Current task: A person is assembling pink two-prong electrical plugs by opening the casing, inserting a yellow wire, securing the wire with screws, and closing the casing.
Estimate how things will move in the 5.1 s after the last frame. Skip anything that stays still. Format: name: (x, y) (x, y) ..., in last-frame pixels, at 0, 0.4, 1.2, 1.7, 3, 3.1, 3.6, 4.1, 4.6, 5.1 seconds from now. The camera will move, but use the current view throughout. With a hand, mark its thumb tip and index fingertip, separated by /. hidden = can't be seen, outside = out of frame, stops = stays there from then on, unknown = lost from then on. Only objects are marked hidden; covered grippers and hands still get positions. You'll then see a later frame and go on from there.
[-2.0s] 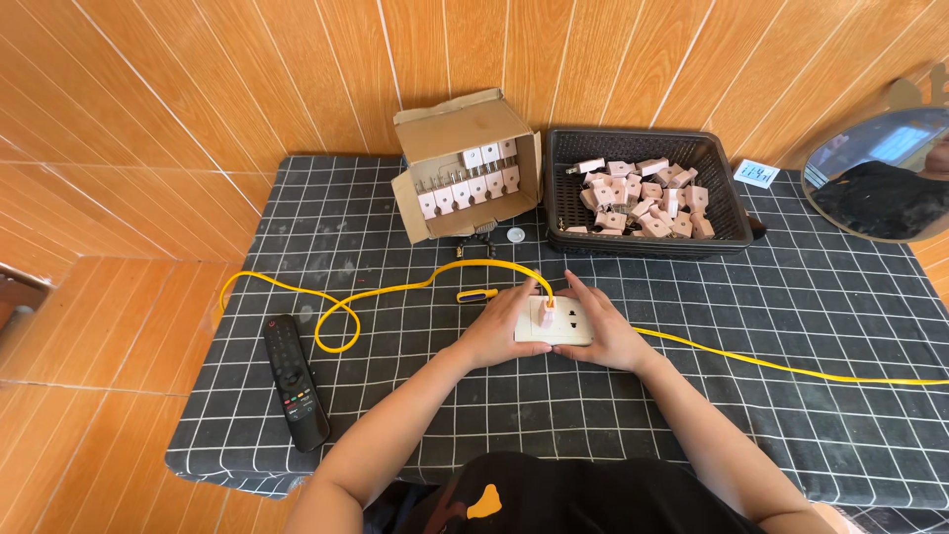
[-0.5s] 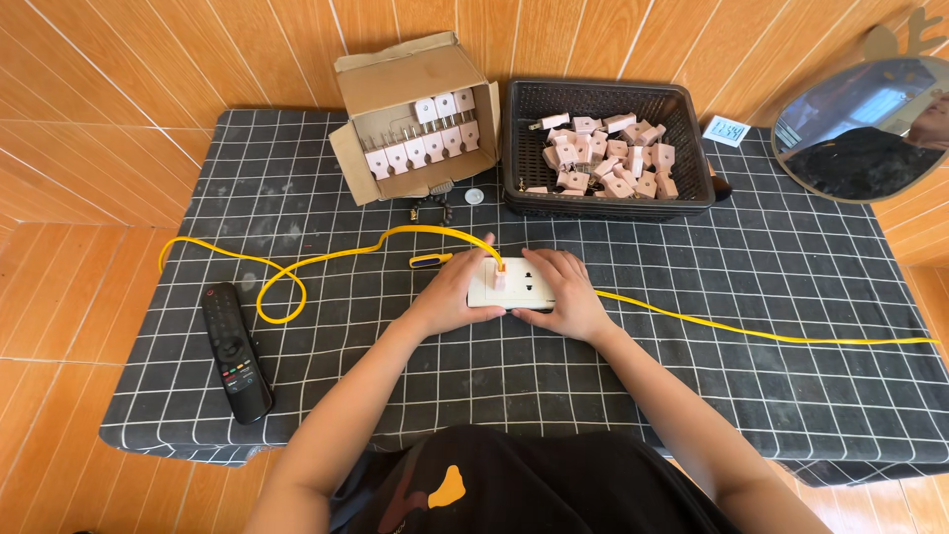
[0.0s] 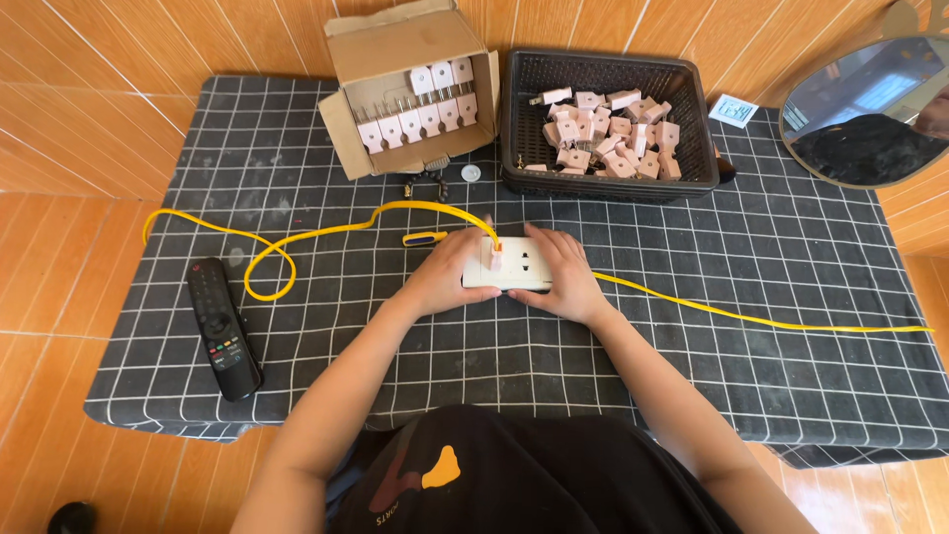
pink two-prong plug: (495, 258) (495, 258) (495, 258) (497, 253) (537, 252) stops
left hand: (500, 296)/(492, 228) (497, 297)/(491, 229) (501, 297)/(489, 232) (504, 258)/(506, 236) (512, 299)/(508, 250) (508, 302)/(508, 251) (505, 305)/(512, 247) stops

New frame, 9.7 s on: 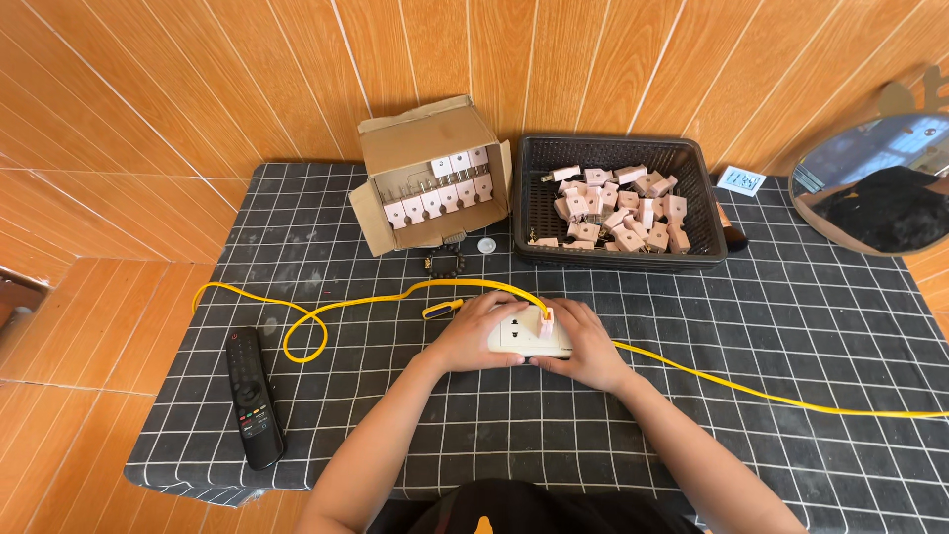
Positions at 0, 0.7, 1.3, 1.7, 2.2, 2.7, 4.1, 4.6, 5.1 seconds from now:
left hand: (522, 365)/(525, 305) (523, 368)/(524, 307) (524, 368)/(521, 293) (522, 365)/(525, 302) (523, 365)/(517, 287) (522, 364)/(513, 280) (520, 367)/(522, 302) (521, 365)/(524, 301) (523, 365)/(522, 294)
right hand: (533, 364)/(542, 304) (531, 367)/(539, 307) (531, 365)/(539, 302) (532, 365)/(541, 303) (532, 366)/(545, 295) (532, 364)/(554, 285) (531, 366)/(540, 303) stops

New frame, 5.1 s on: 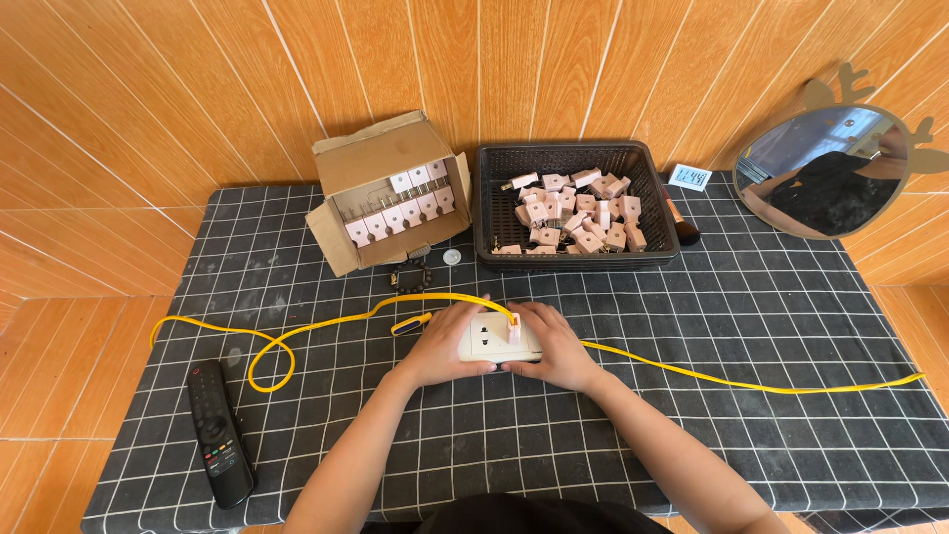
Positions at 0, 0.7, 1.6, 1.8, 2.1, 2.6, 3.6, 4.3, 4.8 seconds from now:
white power strip: (498, 340) (500, 340) (500, 340) (501, 339) (500, 340) (516, 345) (721, 326) (724, 333) (724, 333)
pink two-prong plug: (515, 329) (515, 329) (515, 329) (515, 329) (515, 329) (501, 351) (507, 314) (521, 314) (546, 305)
yellow wire: (340, 320) (340, 320) (340, 320) (340, 320) (340, 320) (340, 319) (331, 305) (329, 301) (346, 316)
left hand: (496, 372)/(490, 301) (494, 375)/(492, 311) (494, 373)/(492, 309) (496, 372)/(485, 293) (494, 374)/(492, 309) (512, 372)/(510, 326) (479, 328)/(493, 315) (494, 334)/(525, 343) (432, 330)/(436, 305)
right hand: (505, 370)/(509, 309) (506, 372)/(508, 311) (506, 371)/(510, 309) (506, 370)/(520, 291) (507, 372)/(510, 307) (499, 374)/(512, 306) (698, 347)/(782, 323) (536, 309)/(527, 310) (533, 314)/(529, 292)

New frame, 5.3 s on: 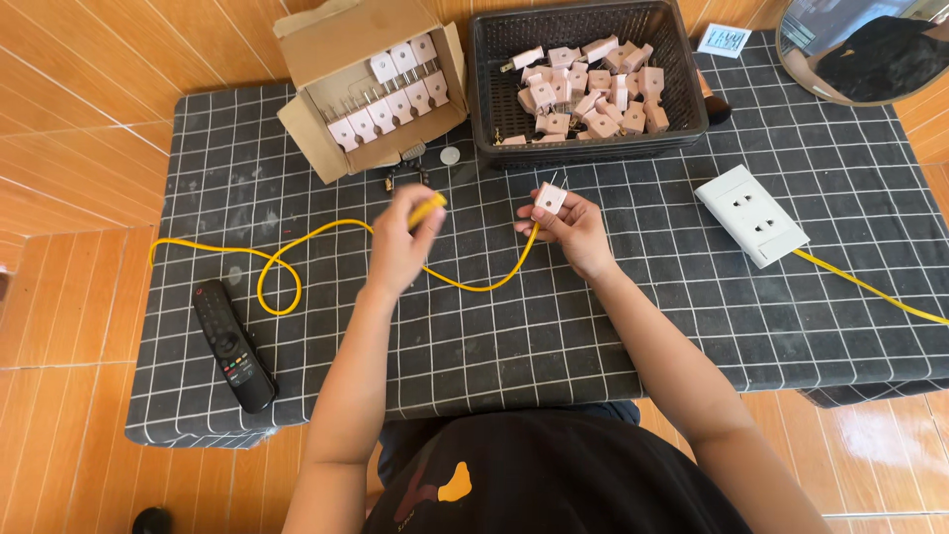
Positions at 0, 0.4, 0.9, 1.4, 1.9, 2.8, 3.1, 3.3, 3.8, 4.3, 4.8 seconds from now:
pink two-prong plug: (550, 199) (546, 201) (539, 206) (552, 203) (546, 208) stops
yellow-handled screwdriver: (429, 208) (467, 226) (468, 228) (474, 231) (475, 230) (467, 223) stops
left hand: (437, 209)/(432, 195) (469, 230)/(474, 219) (467, 232)/(480, 229) (482, 235)/(482, 231) (476, 221)/(477, 219) (470, 228)/(481, 196) (474, 224)/(479, 197) (462, 212)/(472, 216) (477, 229)/(483, 204) (466, 216)/(472, 210) (475, 222)/(477, 205)
right hand: (533, 209)/(531, 193) (528, 214)/(531, 188) (522, 219)/(525, 205) (540, 216)/(549, 203) (534, 220)/(545, 202) (533, 223)/(542, 210) (532, 225)/(541, 211) (533, 224)/(542, 218) (532, 222)/(544, 219) (528, 226)/(540, 225) (528, 226)/(540, 217)

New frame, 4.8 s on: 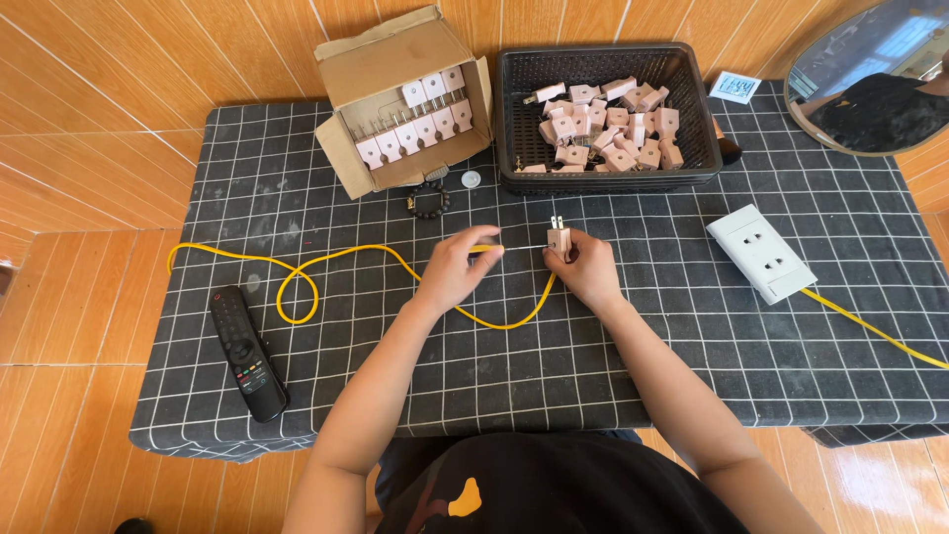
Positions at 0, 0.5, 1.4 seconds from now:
right hand: (546, 254)/(558, 246) (552, 248)/(561, 243) (566, 234)/(552, 230)

